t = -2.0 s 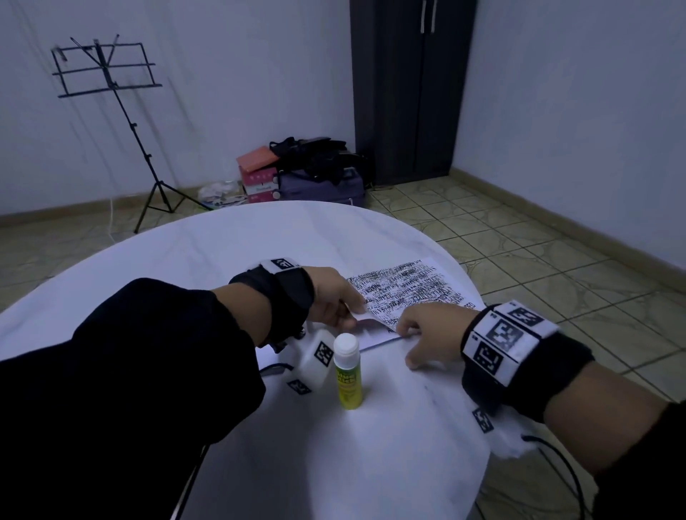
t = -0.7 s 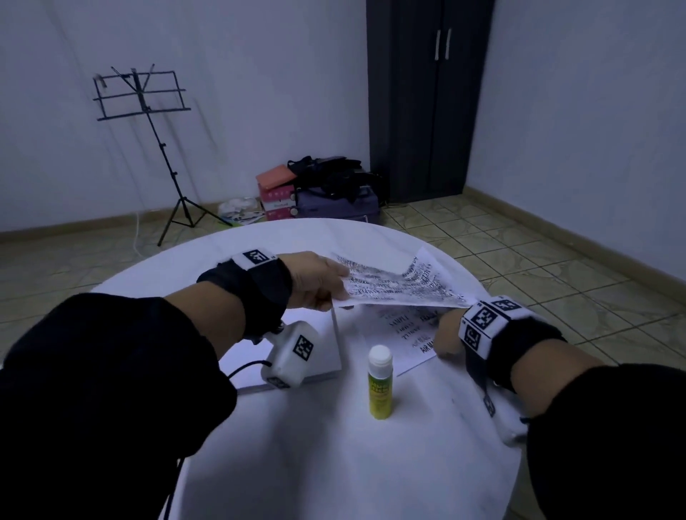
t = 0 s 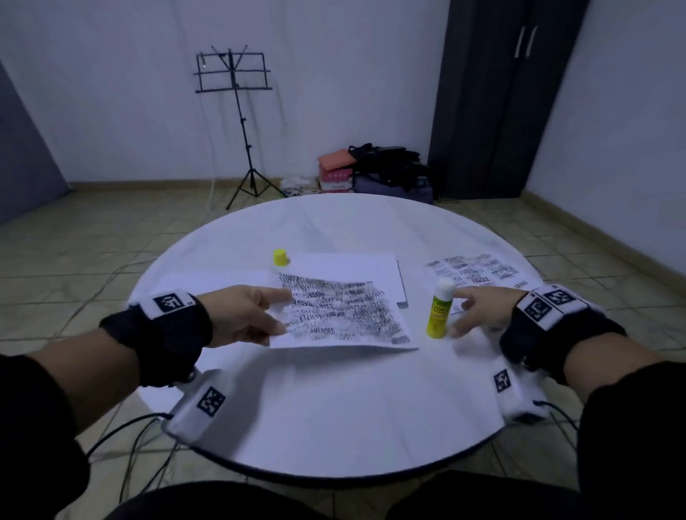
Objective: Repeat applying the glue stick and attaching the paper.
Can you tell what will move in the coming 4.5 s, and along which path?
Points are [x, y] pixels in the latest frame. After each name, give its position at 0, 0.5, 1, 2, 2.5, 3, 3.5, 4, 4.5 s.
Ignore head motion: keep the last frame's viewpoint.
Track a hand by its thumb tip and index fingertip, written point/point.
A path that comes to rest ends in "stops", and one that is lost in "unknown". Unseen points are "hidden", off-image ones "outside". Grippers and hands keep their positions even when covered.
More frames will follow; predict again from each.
yellow glue stick: [439, 310] [435, 305] [304, 298] [291, 317] [302, 372] [401, 313] [420, 326] [443, 309] [444, 305]
densely stamped paper sheet: [338, 313] [351, 364] [350, 373] stops
left hand: [278, 333]/[294, 298] [280, 397]/[297, 340] [282, 403]/[283, 379] [288, 407]/[289, 321] [280, 415]/[299, 337] [276, 419]/[295, 341] [280, 414]/[299, 338] [288, 426]/[302, 339] [274, 376]/[280, 304]
right hand: [451, 336]/[443, 300] [427, 308]/[434, 315] [296, 296]/[311, 295] [280, 309]/[296, 308] [290, 365]/[305, 360] [387, 311]/[403, 309] [423, 340]/[424, 321] [438, 334]/[445, 303] [365, 349]/[380, 348]

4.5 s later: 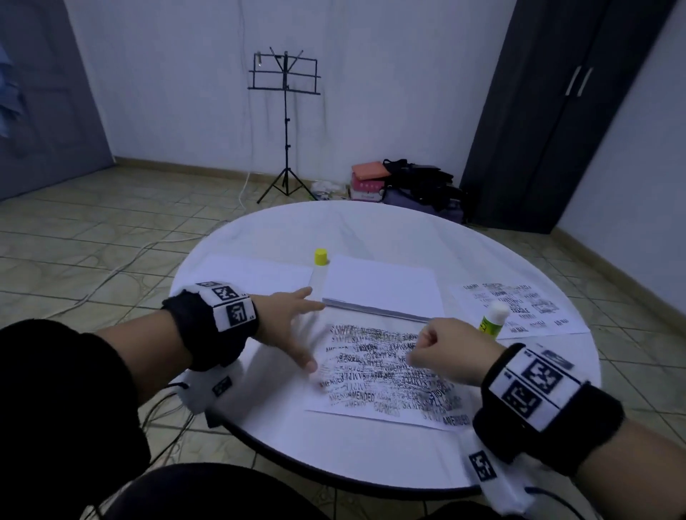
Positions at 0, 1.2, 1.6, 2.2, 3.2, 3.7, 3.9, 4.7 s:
blank white paper sheet: [252, 274] [245, 282] [245, 275] [243, 267] [369, 272] [389, 363] [387, 368] [387, 368]
left hand: [314, 369]/[322, 300] [218, 298]/[204, 278] unknown
right hand: [408, 358]/[428, 359] [276, 292]/[291, 271] [272, 281]/[279, 280] [276, 270]/[279, 276] [416, 284]/[414, 299] [444, 404]/[477, 399] [445, 413]/[476, 402] [447, 415]/[471, 400]

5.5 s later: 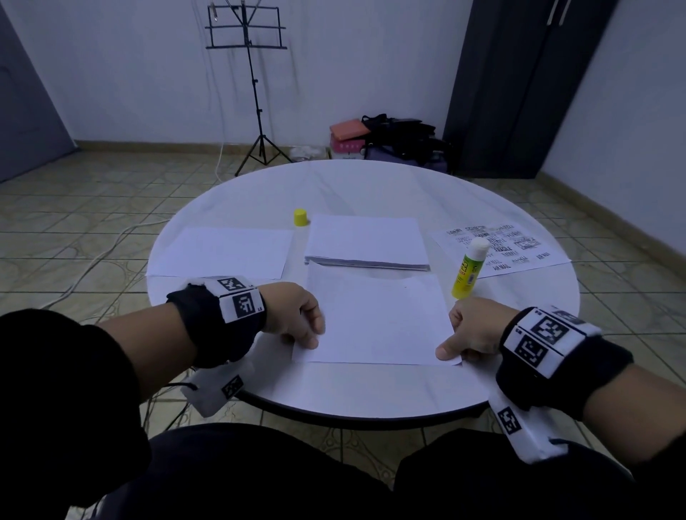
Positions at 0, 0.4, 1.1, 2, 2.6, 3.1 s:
blank white paper sheet: [376, 317] [379, 322] [379, 322] [379, 322] [374, 315] [354, 264]
left hand: [316, 343]/[319, 329] [320, 336]/[311, 324] [315, 356]/[323, 290] [305, 361]/[324, 289] [311, 311]/[320, 275] [282, 250]/[288, 225]
right hand: [436, 357]/[457, 338] [450, 360]/[433, 312] [445, 359]/[439, 302] [452, 367]/[415, 303] [453, 367]/[411, 289] [423, 295]/[403, 281]

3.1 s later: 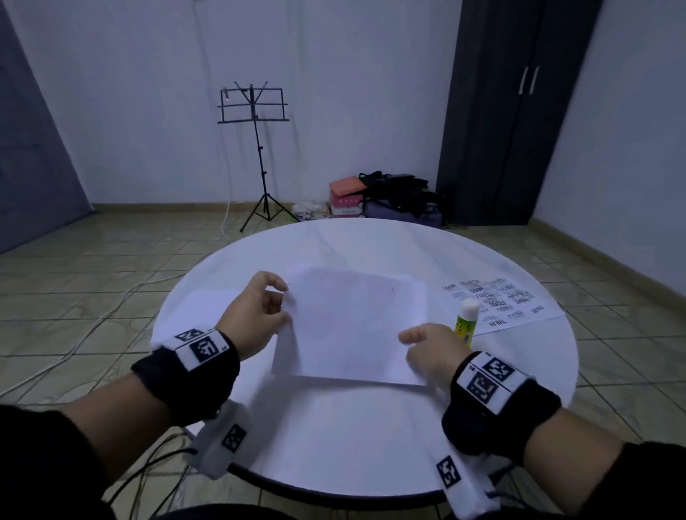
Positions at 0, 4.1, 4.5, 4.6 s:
paper sheet stamped AIR MAIL and FRAGILE: [496, 302] [496, 302] [488, 289] [489, 288]
left hand: [282, 315]/[288, 292] [457, 286]/[458, 254] [462, 292]/[465, 289] [464, 291]/[468, 286]
right hand: [420, 356]/[400, 340] [495, 331]/[482, 323] [488, 329]/[478, 316] [484, 328]/[479, 318]

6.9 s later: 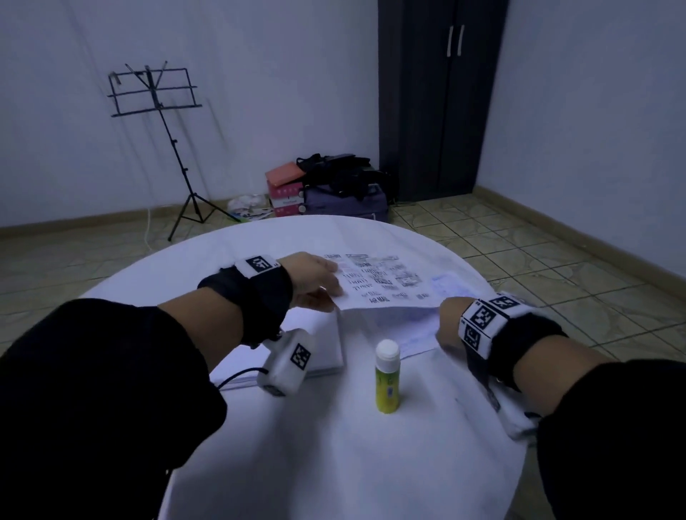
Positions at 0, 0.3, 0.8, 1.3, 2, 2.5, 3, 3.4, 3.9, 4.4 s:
yellow glue stick: [387, 377] [387, 377] [377, 380] [198, 400] [306, 382] [133, 467] outside [341, 481] [343, 454] [383, 372]
paper sheet stamped AIR MAIL and FRAGILE: [381, 280] [286, 325] [241, 504] outside stops
left hand: [335, 295]/[340, 272] [244, 338]/[256, 303] outside/[196, 447] outside/[196, 481] outside/[194, 450] outside/[183, 426] outside/[205, 431] outside/[210, 445] outside/[208, 441] outside/[209, 432]
right hand: [446, 337]/[453, 334] [414, 389]/[399, 336] [378, 384]/[380, 390] [198, 387]/[217, 384] [308, 374]/[317, 374] [132, 450]/[157, 444] outside/[190, 517] [338, 471]/[345, 459] [333, 447]/[355, 440] [381, 398]/[372, 371]

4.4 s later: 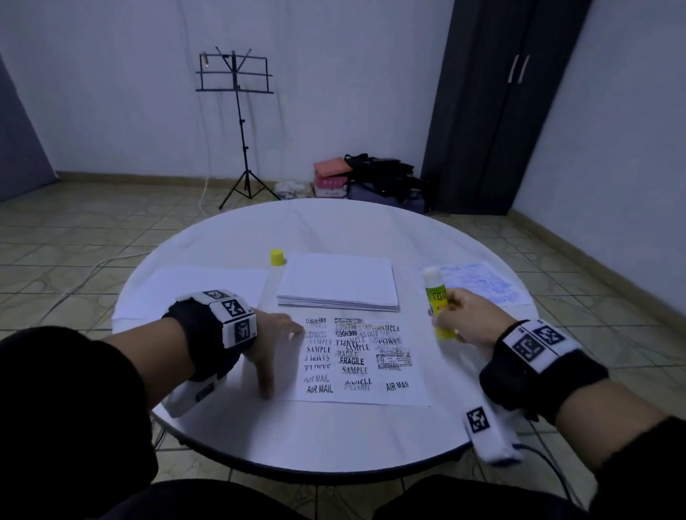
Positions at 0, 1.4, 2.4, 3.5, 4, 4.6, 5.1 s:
blank white paper sheet: [193, 287] [193, 287] [194, 284] [170, 270] [187, 268] [181, 254] [193, 280]
left hand: [272, 394]/[301, 327] [173, 318]/[165, 304] unknown
right hand: [433, 322]/[428, 305] [230, 293]/[255, 285] [222, 285]/[239, 277] [203, 312]/[204, 311] [234, 284]/[247, 283] [239, 278]/[255, 262] [219, 295]/[235, 291]

